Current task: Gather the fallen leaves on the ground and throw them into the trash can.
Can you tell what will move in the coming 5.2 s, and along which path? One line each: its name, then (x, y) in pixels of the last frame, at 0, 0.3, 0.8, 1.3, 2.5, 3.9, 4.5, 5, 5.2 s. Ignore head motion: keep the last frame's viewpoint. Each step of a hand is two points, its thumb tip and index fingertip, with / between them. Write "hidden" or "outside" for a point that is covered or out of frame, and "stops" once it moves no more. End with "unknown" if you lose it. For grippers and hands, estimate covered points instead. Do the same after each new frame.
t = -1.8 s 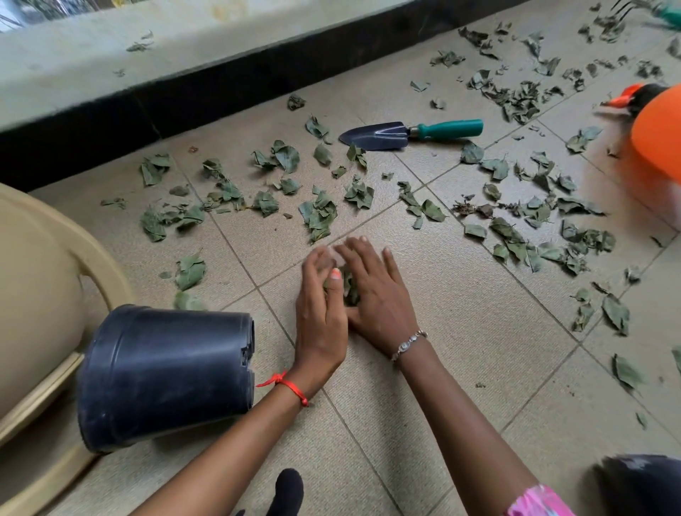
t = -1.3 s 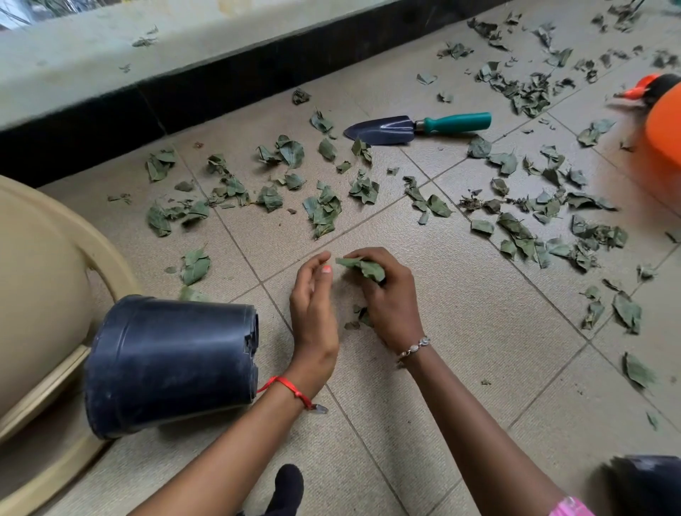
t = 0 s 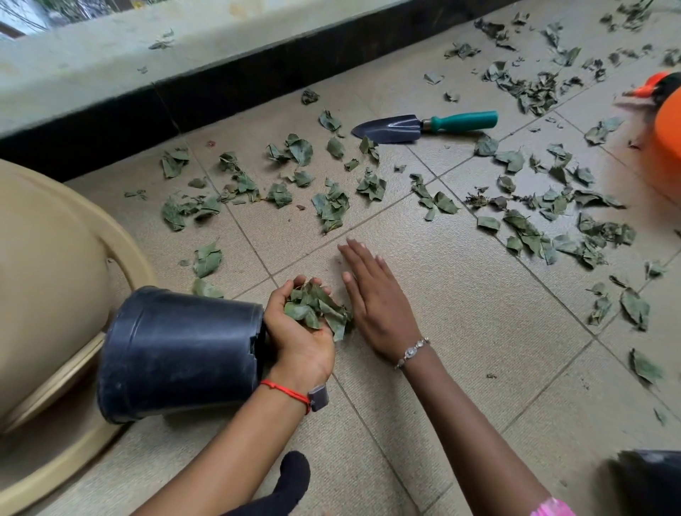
bunch of green leaves: (315, 306) (318, 313) (324, 313) (324, 312) (321, 323) (339, 327) (391, 316) (391, 299) (381, 286)
left hand: (295, 278)/(305, 276) (296, 280)/(306, 282) (301, 280)/(311, 280) (305, 276)/(316, 277) (311, 284)/(328, 288) (326, 288)/(329, 298) (382, 275)/(389, 287) (379, 260)/(386, 269) (375, 251)/(384, 261)
right hand: (344, 275)/(338, 243) (360, 317)/(343, 285) (389, 287)/(391, 276) (377, 281)/(366, 260) (344, 327)/(317, 297) (387, 300)/(385, 287) (462, 380)/(472, 329) (458, 285)/(457, 272) (423, 271)/(421, 251)

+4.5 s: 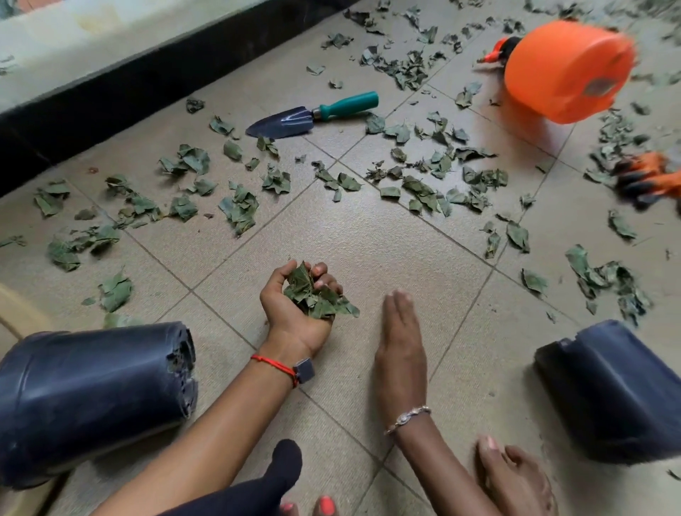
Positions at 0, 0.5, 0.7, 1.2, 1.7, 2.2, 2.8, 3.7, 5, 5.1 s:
bunch of green leaves: (315, 295) (312, 280) (299, 270) (276, 271) (280, 278) (281, 285) (260, 285) (256, 280) outside outside
left hand: (299, 260)/(305, 268) (293, 246)/(299, 253) (287, 239)/(295, 245) (268, 240)/(281, 246) (273, 248)/(282, 253) (270, 256)/(275, 263) (256, 260)/(254, 266) (242, 249)/(255, 245) outside outside
right hand: (396, 335)/(393, 288) (366, 251)/(362, 239) (328, 245)/(320, 226) (296, 270)/(291, 257) (305, 273)/(300, 253) (336, 297)/(304, 260) (307, 300)/(320, 260) (293, 277)/(256, 250) (100, 294)/(81, 286) (84, 265)/(75, 248)

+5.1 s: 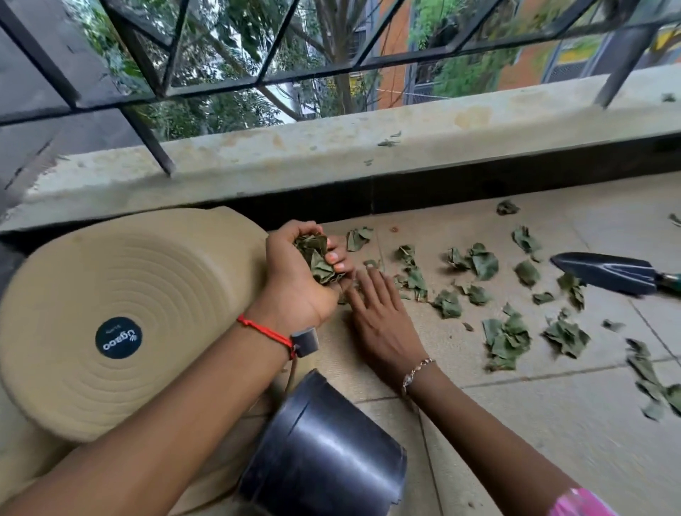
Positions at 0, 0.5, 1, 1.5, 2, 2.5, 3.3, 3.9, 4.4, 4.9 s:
bunch of green leaves: (317, 259) (323, 270) (324, 269) (313, 306) (309, 336) (349, 319) (351, 312) (376, 313) (398, 320) (554, 376)
left hand: (322, 225)/(319, 234) (329, 238)/(329, 247) (332, 240)/(330, 246) (333, 264)/(326, 280) (336, 297)/(324, 311) (370, 287)/(362, 296) (374, 285)/(364, 293) (400, 287)/(393, 294) (420, 295)/(414, 303) (556, 358)/(562, 371)
right hand: (351, 309)/(350, 287) (341, 249)/(341, 217) (380, 258)/(387, 234) (331, 274)/(322, 240) (373, 290)/(379, 286) (417, 283)/(432, 269) (414, 312)/(419, 316) (450, 305)/(455, 293) (466, 345)/(475, 338) (571, 352)/(562, 328)

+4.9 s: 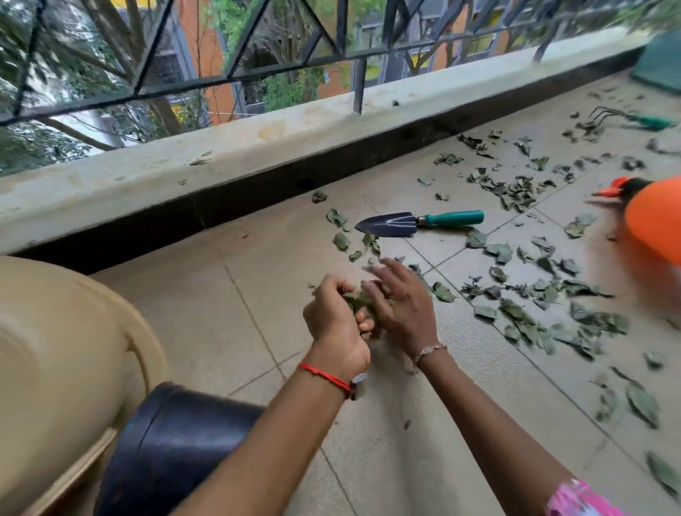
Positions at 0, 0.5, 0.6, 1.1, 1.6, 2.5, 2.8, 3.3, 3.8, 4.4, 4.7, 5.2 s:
bunch of green leaves: (359, 303) (353, 315) (349, 310) (336, 314) (354, 247) hidden hidden hidden hidden hidden hidden outside
left hand: (351, 289)/(350, 294) (319, 289)/(326, 292) (329, 290)/(330, 288) (310, 288)/(341, 280) (324, 223)/(352, 210) unknown
right hand: (366, 283)/(364, 270) (366, 289)/(362, 277) (353, 291)/(348, 282) (338, 291)/(325, 293) (365, 216)/(347, 211) unknown

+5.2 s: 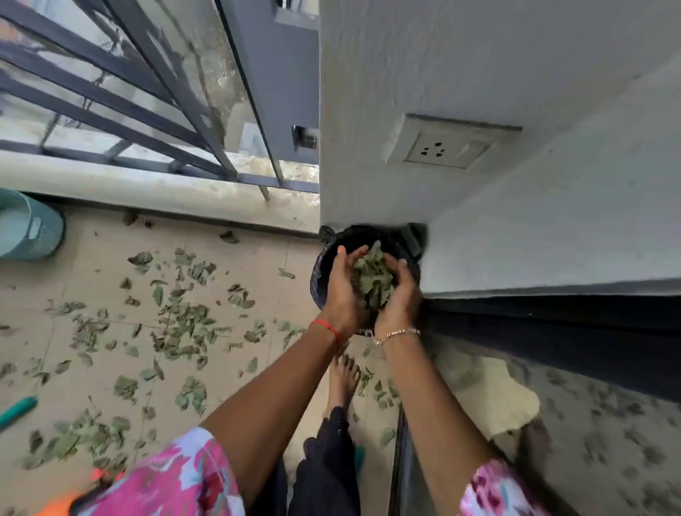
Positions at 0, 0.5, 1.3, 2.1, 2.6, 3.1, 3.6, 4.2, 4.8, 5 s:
bunch of green leaves: (372, 277) (352, 284) hidden hidden hidden hidden hidden hidden hidden hidden
left hand: (344, 245)/(373, 256) (341, 248)/(343, 273) unknown
right hand: (395, 262)/(380, 256) (371, 259)/(365, 270) unknown

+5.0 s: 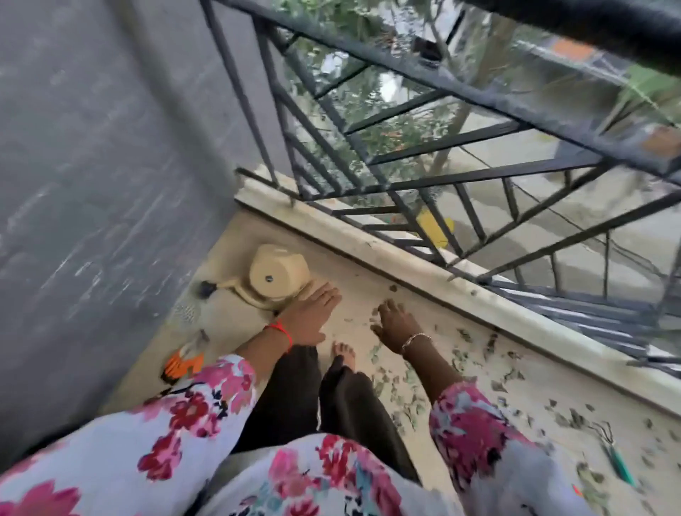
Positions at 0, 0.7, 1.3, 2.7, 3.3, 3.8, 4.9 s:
small pile of green leaves: hidden (380, 313) (380, 313) (366, 316) (365, 330) (362, 333) (378, 371)
left hand: (326, 328)/(340, 288) (332, 341)/(352, 324) (342, 339)/(368, 318) (362, 328)/(380, 306) (367, 330)/(377, 322) (358, 301)/(364, 305) (386, 364)/(397, 361)
right hand: (372, 324)/(380, 310) (356, 358)/(371, 350) (371, 325)/(385, 319) (364, 320)/(372, 311) (369, 335)/(380, 330) (327, 326)/(350, 319) (383, 380)/(394, 383)

